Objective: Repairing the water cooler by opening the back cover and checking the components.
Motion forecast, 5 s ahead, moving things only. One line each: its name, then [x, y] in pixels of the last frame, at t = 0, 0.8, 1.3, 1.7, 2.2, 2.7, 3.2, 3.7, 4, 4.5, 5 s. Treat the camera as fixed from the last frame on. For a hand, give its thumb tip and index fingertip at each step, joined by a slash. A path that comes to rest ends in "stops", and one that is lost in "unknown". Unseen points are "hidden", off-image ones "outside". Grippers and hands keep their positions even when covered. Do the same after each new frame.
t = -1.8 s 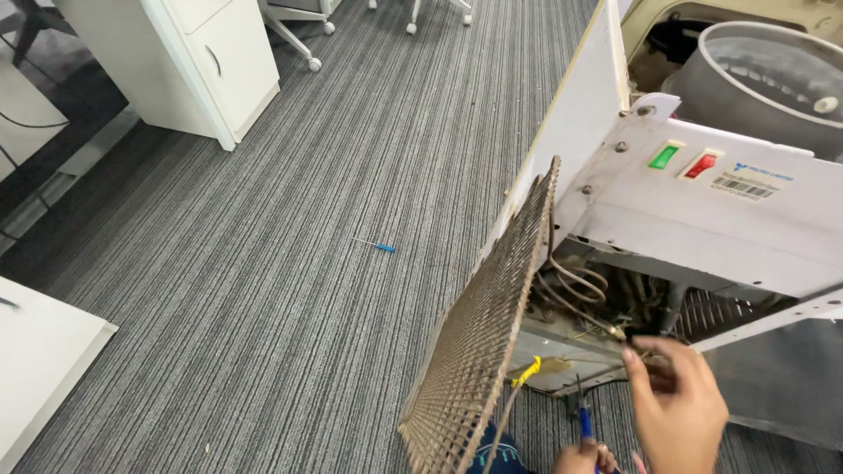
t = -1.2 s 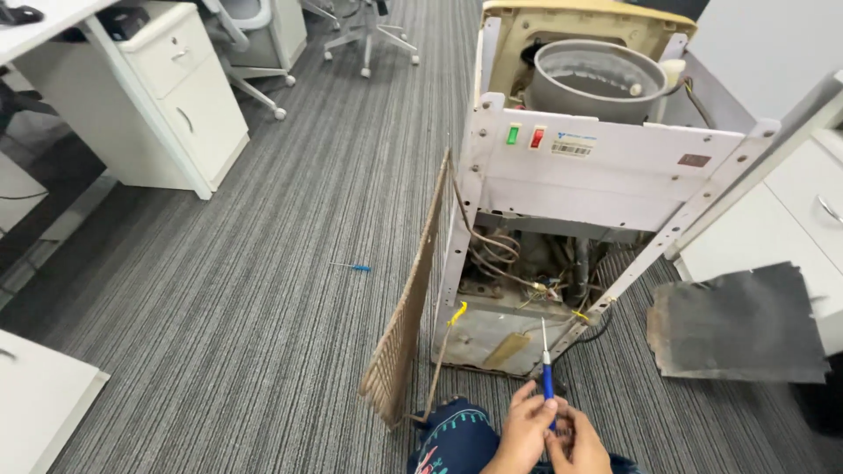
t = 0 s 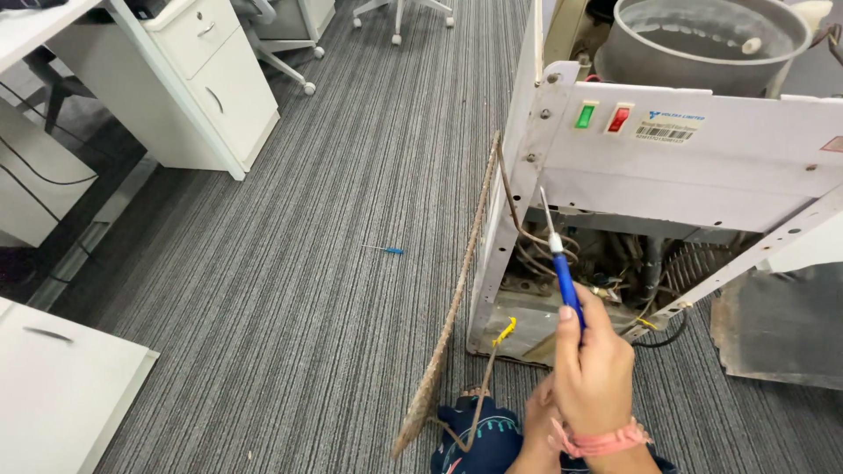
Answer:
blue-handled screwdriver with white collar: [560, 258] [544, 227] [543, 219] [541, 219] [571, 220] [567, 219] [561, 219] [566, 223] [574, 214] [567, 215] [573, 205]
left hand: [564, 388]/[566, 374] [556, 418]/[553, 402] [552, 396]/[550, 379] [557, 425]/[563, 415] [574, 388]/[578, 385] [574, 387]/[580, 384] [573, 386]/[579, 383] [577, 382]/[581, 383] [573, 384]/[579, 379] [576, 378]/[579, 375] [578, 402]/[579, 396]
right hand: [566, 311]/[570, 290] [546, 269]/[548, 253] [550, 260]/[548, 246] [525, 261]/[545, 248] [571, 244]/[575, 233] [559, 238]/[569, 225] [553, 231]/[566, 225] [559, 224]/[564, 213] [579, 212]/[553, 208] [557, 220]/[568, 223] [574, 226]/[582, 200]

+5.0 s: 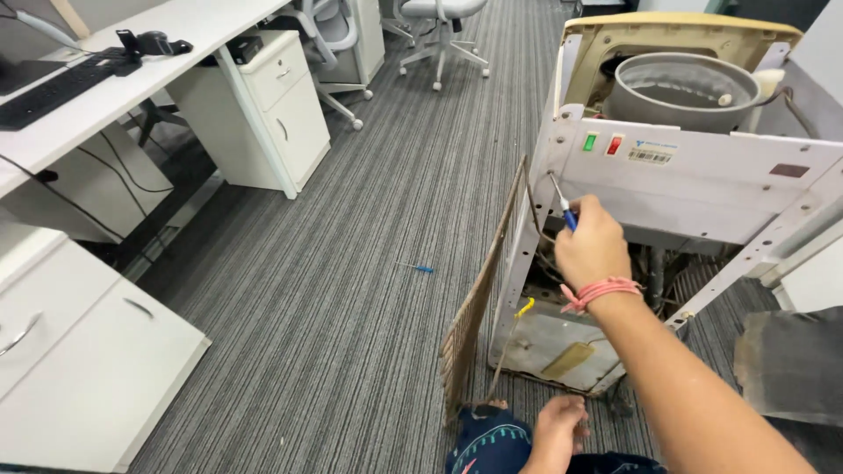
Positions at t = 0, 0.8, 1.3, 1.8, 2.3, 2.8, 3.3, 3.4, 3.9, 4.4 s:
blue-handled screwdriver with white collar: [568, 215] [570, 216] [576, 223] [574, 222] [581, 207] [570, 236] [572, 220] [576, 217] [583, 208] [556, 435]
brown wire condenser grille: [483, 296] [488, 293] [498, 301] [494, 306] [500, 305] [497, 289] [499, 299] [499, 298] [507, 284] [487, 309]
left hand: [579, 410]/[581, 407] [471, 425]/[427, 395] [468, 413]/[463, 375] [467, 415]/[461, 377] [468, 419]/[462, 382] [460, 400]/[455, 370] [461, 410]/[457, 375] [460, 409]/[458, 375] [462, 403]/[460, 366] [471, 405]/[447, 383]
right hand: [568, 230]/[575, 211] [569, 228]/[573, 215] [577, 223]/[572, 215] [570, 224]/[578, 220] [587, 198]/[566, 199] [561, 227]/[560, 231] [582, 207]/[562, 214] [583, 206]/[564, 211] [592, 208]/[584, 201] [571, 419]/[547, 405]

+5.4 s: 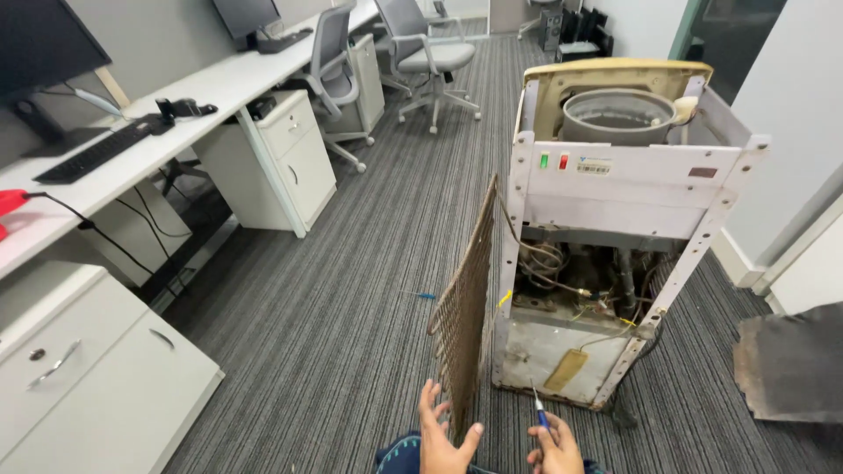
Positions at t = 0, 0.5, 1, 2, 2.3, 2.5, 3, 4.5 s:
blue-handled screwdriver with white collar: [541, 413] [521, 404] [548, 345] [525, 240] [525, 240] [524, 238] [525, 236] [525, 229]
left hand: [474, 421]/[422, 382] [476, 412]/[452, 416] [459, 389]/[450, 393] [456, 391]/[450, 387] stops
right hand: [540, 430]/[547, 415] [523, 414]/[525, 409] [539, 365]/[553, 350] [525, 257]/[533, 238] [524, 256]/[532, 238] [523, 256]/[532, 237] [525, 254]/[534, 234] [527, 240]/[534, 220]

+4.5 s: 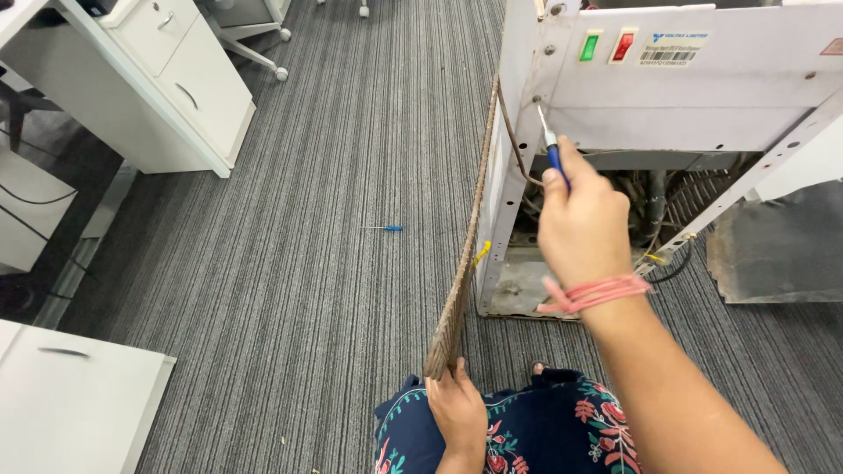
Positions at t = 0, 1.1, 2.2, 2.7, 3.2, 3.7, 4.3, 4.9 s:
blue-handled screwdriver with white collar: [552, 151] [568, 156] [572, 155] [556, 155] [545, 161] [531, 154] [539, 155] [533, 184]
brown wire condenser grille: [469, 244] [488, 235] [465, 265] stops
left hand: [463, 363]/[452, 358] [469, 360]/[455, 341] [527, 39]/outside outside [543, 2]/outside outside [552, 6]/outside outside
right hand: [557, 169]/[563, 134] [556, 147]/[559, 155] [568, 160]/[578, 147] [554, 162]/[555, 152] [553, 150]/[524, 155] [544, 143]/[534, 129] [538, 157]/[537, 154] [532, 185]/[513, 171]

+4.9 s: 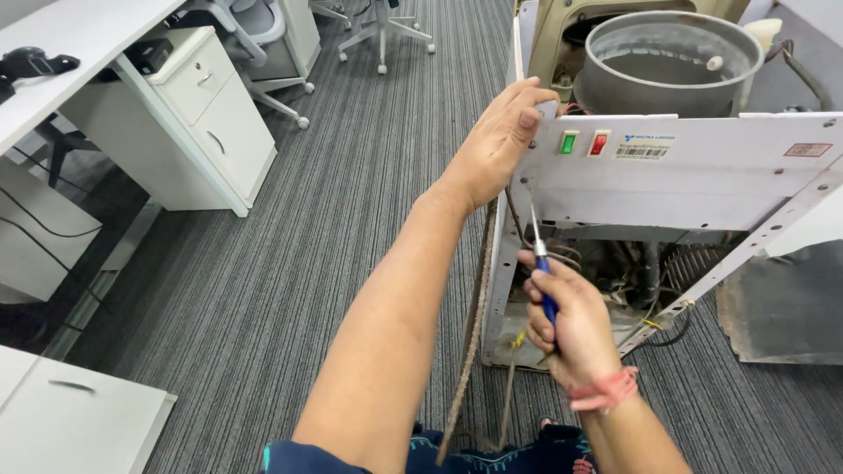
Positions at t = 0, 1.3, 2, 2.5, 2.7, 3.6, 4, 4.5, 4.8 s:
blue-handled screwdriver with white collar: [543, 266] [542, 212] [553, 209] [558, 206] [557, 206] [552, 221] [606, 380] [615, 305] [556, 227]
left hand: [531, 112]/[555, 97] [510, 109]/[553, 92] [521, 113]/[561, 106] [535, 112]/[562, 110] [550, 117]/[563, 111] [543, 140]/[558, 98] [536, 132]/[552, 99] [515, 111]/[543, 97] [507, 107]/[539, 91]
right hand: [542, 268]/[524, 251] [539, 233]/[549, 198] [551, 229]/[557, 198] [567, 219]/[539, 205] [568, 217]/[544, 207] [565, 208]/[556, 192] [617, 366]/[601, 360] [610, 335]/[630, 301] [557, 249]/[570, 228]

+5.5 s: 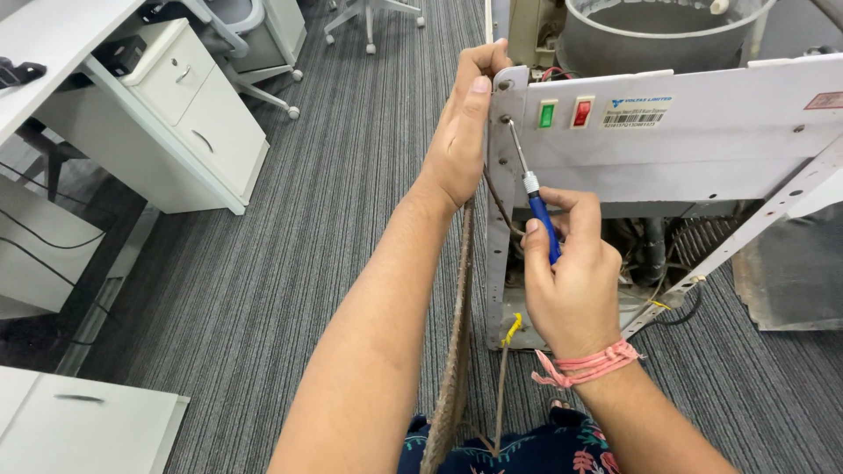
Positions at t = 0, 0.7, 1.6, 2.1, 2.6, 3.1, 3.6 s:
blue-handled screwdriver with white collar: [535, 196] [530, 195] [527, 197] [517, 202] [534, 256] [601, 373] [591, 366]
left hand: [479, 78]/[509, 51] [484, 81]/[508, 48] [509, 81]/[516, 56] [512, 84]/[517, 57] [521, 81]/[503, 51] [524, 113]/[538, 35] [556, 41]/[557, 46]
right hand: [534, 218]/[549, 197] [533, 219]/[547, 198] [517, 204]/[520, 207] [539, 193]/[515, 188] [555, 263]/[515, 267] [598, 374]/[587, 353] [582, 379]/[573, 360]

